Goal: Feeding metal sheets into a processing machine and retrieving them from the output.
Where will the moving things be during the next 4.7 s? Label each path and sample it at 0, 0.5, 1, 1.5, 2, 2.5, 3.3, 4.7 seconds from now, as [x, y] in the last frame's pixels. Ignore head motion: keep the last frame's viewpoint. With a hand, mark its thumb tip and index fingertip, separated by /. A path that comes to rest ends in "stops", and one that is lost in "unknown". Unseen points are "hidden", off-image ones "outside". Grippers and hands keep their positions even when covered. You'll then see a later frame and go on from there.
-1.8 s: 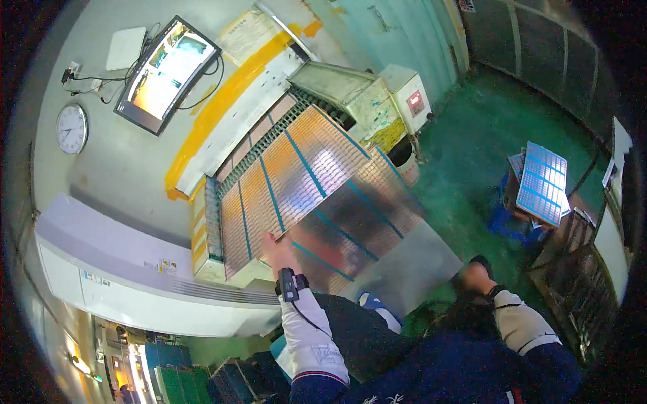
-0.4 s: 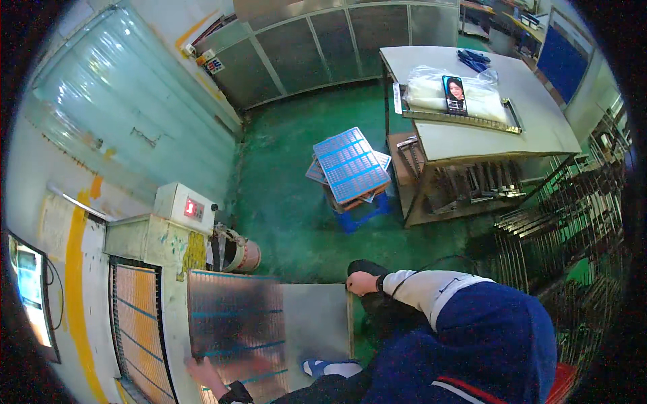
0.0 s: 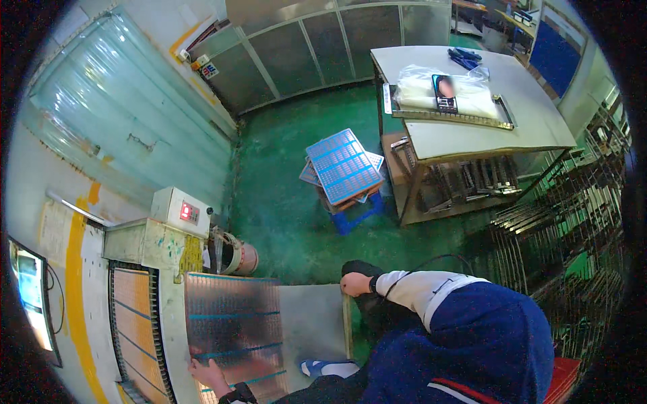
copper sheet with blue stripes: [235, 335] [235, 335] [228, 334] [150, 309] [134, 350] [158, 356] [160, 353] [148, 348]
left hand: [211, 364]/[192, 362] [212, 359]/[205, 360] [227, 360]/[222, 359] [172, 376]/[176, 374] [166, 402]/[163, 393] [176, 392]/[180, 390] [181, 383]/[182, 379] [183, 354]/[183, 354]
right hand: [345, 289]/[347, 291] [346, 288]/[348, 287] [347, 283]/[349, 284] [348, 282]/[351, 284] [346, 283]/[349, 285] [346, 282]/[350, 283] [346, 283]/[350, 286] [345, 281]/[350, 279]

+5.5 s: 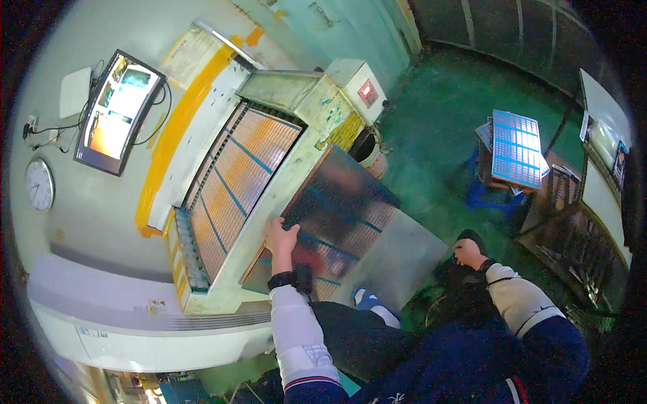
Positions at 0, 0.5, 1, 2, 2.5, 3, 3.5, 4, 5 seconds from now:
copper sheet with blue stripes: [326, 227] [317, 225] [334, 221] [237, 171] [256, 194] [258, 210] [244, 220] [245, 219] [251, 173]
left hand: [296, 229]/[282, 221] [308, 243]/[300, 240] [286, 240]/[280, 238] [229, 251]/[216, 245] [236, 264]/[228, 258] [241, 270]/[241, 260] [242, 267]/[244, 257] [247, 258]/[250, 247] [239, 220]/[246, 218]

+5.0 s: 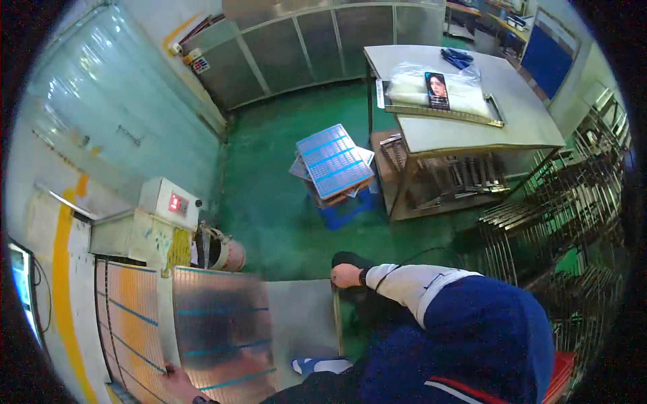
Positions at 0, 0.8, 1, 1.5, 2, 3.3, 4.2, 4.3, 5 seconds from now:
copper sheet with blue stripes: [133, 325] [106, 330] stops
copper sheet with blue stripes: [224, 333] [224, 333] [224, 333] [224, 333] [224, 333] [211, 335] [208, 338] [209, 337] [230, 336]
left hand: [157, 370]/[160, 365] [177, 362]/[170, 359] [188, 360]/[181, 360] [189, 361]/[180, 361] [188, 362]/[180, 363] [192, 362]/[186, 363] [195, 361]/[186, 360] [195, 360]/[186, 360] [217, 362]/[211, 362]
right hand: [337, 282]/[338, 281] [336, 282]/[336, 282] [336, 282]/[337, 283] [335, 281]/[335, 282] [335, 282]/[336, 282] [303, 275]/[306, 273] [206, 279]/[197, 262] [206, 280]/[197, 263] [240, 273]/[234, 267]

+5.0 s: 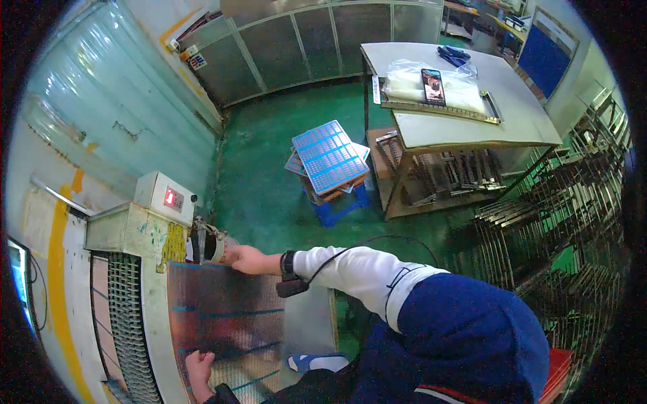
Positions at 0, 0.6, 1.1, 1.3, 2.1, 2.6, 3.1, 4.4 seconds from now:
copper sheet with blue stripes: [224, 331] [128, 306] [113, 344] [117, 359] [128, 356] [118, 341] stops
copper sheet with blue stripes: hidden [216, 333] [216, 333] [216, 333] [216, 333] [216, 333] [211, 332] [228, 327]
left hand: [212, 358]/[205, 358] [145, 380]/[138, 379] [159, 384]/[150, 382] [150, 384]/[155, 382] [155, 373]/[158, 369] [163, 358]/[167, 354] [190, 356]/[181, 356] [214, 359]/[207, 357]
right hand: [235, 268]/[228, 262] [328, 268]/[329, 268] [331, 262]/[335, 262] [333, 260]/[335, 262] [333, 259]/[334, 260] [335, 258]/[339, 259] [216, 267]/[210, 255] [243, 260]/[240, 256]

